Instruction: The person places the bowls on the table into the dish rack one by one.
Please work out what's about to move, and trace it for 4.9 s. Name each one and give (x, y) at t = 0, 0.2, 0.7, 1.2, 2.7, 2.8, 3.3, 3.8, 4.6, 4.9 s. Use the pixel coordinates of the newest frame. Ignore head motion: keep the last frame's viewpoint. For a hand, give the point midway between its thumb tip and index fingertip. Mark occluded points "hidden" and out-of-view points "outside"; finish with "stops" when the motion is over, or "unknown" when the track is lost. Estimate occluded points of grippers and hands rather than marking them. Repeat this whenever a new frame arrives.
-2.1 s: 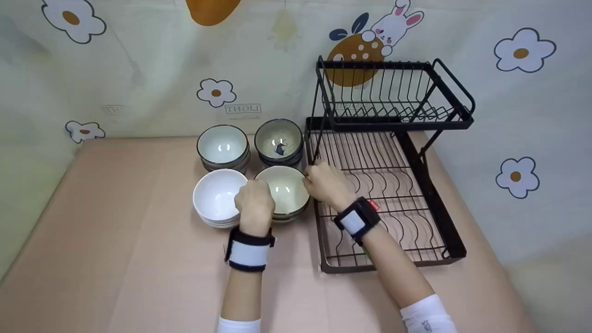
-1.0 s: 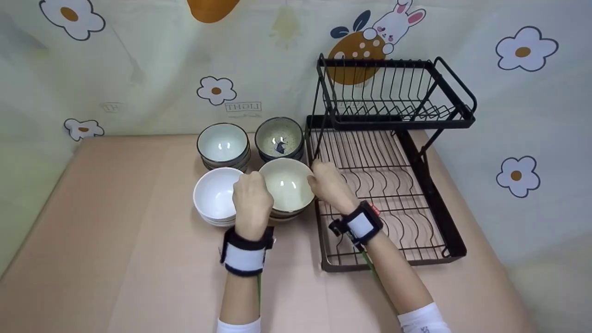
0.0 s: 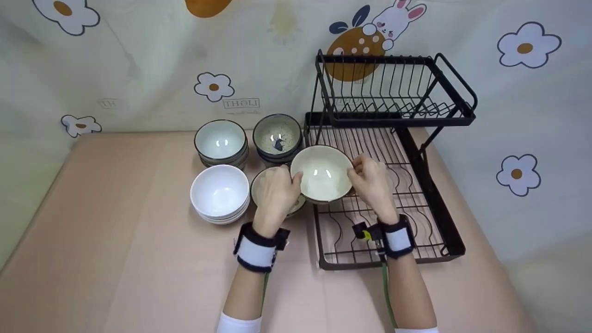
cream bowl with floral outside: (322, 174) (324, 174) (334, 177) (352, 174) (365, 156) (362, 152) (352, 136) (346, 138) (336, 141) (336, 142)
left hand: (291, 179) (292, 183) (302, 187) (321, 186) (313, 186) stops
right hand: (346, 171) (349, 170) (352, 174) (366, 172) (383, 140) (378, 135) (347, 128) unknown

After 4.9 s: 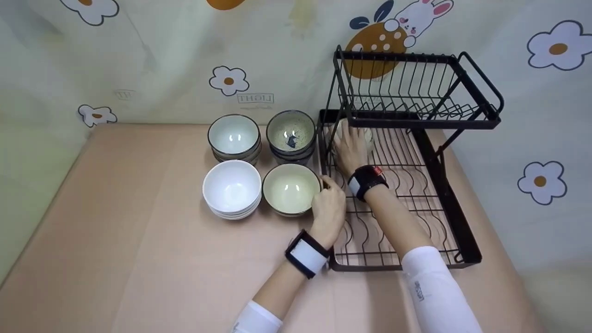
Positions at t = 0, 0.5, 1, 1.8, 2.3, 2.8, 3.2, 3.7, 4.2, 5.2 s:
cream bowl with floral outside: (291, 190) (291, 190) (291, 190) (291, 190) (291, 188) (291, 188) (302, 188) (335, 177) (352, 174) (379, 155)
left hand: (326, 185) (325, 185) (325, 188) (312, 196) (307, 209) (302, 203) (301, 205) (320, 200) (332, 201) (323, 189)
right hand: (333, 137) (334, 145) (346, 166) (351, 176) (352, 177) (351, 178) (349, 172) (354, 164) (363, 165) (394, 155)

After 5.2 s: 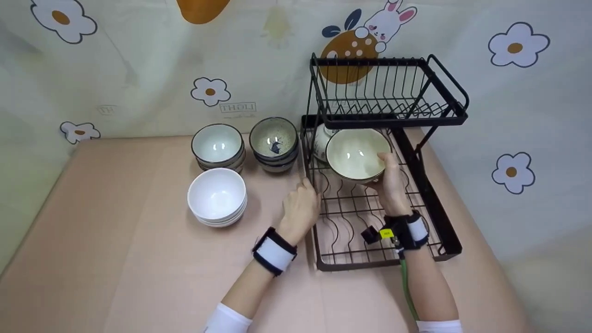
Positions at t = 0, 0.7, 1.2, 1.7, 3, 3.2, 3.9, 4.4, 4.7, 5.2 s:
cream bowl with floral outside: (358, 155) (359, 154) (371, 146) (381, 133) (374, 142) stops
right hand: (373, 155) (378, 149) (384, 137) (371, 130) (356, 147) (356, 147) (356, 143) (358, 141) (359, 142) (360, 150)

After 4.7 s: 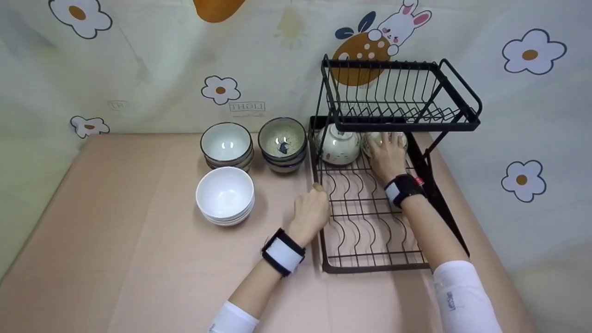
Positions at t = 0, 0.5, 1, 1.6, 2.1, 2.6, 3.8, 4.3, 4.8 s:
speckled gray-green bowl with blue fish: (282, 139) (282, 139) (282, 139) (282, 139) (282, 139) hidden (290, 154) (336, 181) (359, 181)
left hand: (315, 195) (314, 195) (315, 195) (315, 194) (296, 157) unknown
right hand: (367, 145) (368, 153) (364, 166) (362, 185) (364, 194) (363, 194) (357, 189) (359, 167) (370, 163)

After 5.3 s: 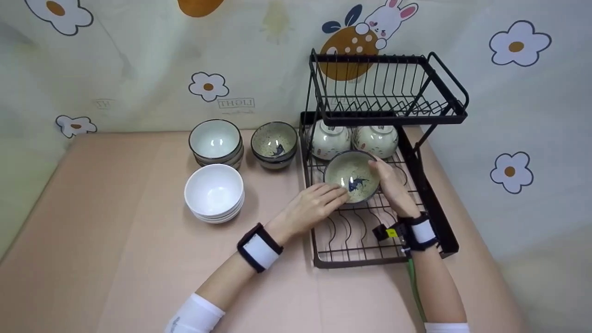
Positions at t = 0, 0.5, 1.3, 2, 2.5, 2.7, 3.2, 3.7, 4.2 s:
speckled gray-green bowl with blue fish: (352, 177) (356, 174) (346, 168) (330, 169) stops
left hand: (335, 202) (309, 211) (309, 211) (308, 212) (308, 212) (309, 212) (310, 210) (287, 162) (278, 162)
right hand: (364, 162) (372, 160) (348, 151) (329, 153) (326, 153) (332, 157) (351, 166) (352, 171) (351, 174)

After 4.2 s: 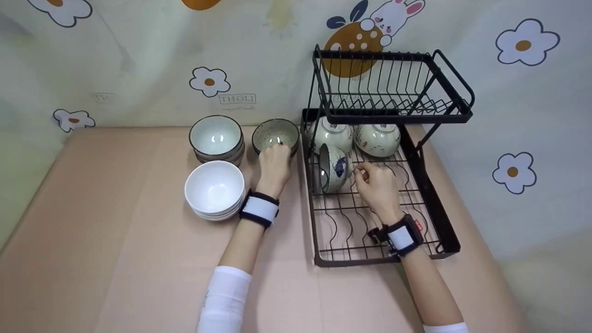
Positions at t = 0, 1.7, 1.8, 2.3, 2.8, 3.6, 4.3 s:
speckled gray-green bowl with blue fish: (276, 138) hidden (343, 166) (347, 171) (368, 163) (378, 155) (366, 161)
right hand: (353, 172) (358, 155) (358, 156) (361, 162) (382, 152) (394, 143) (370, 148)

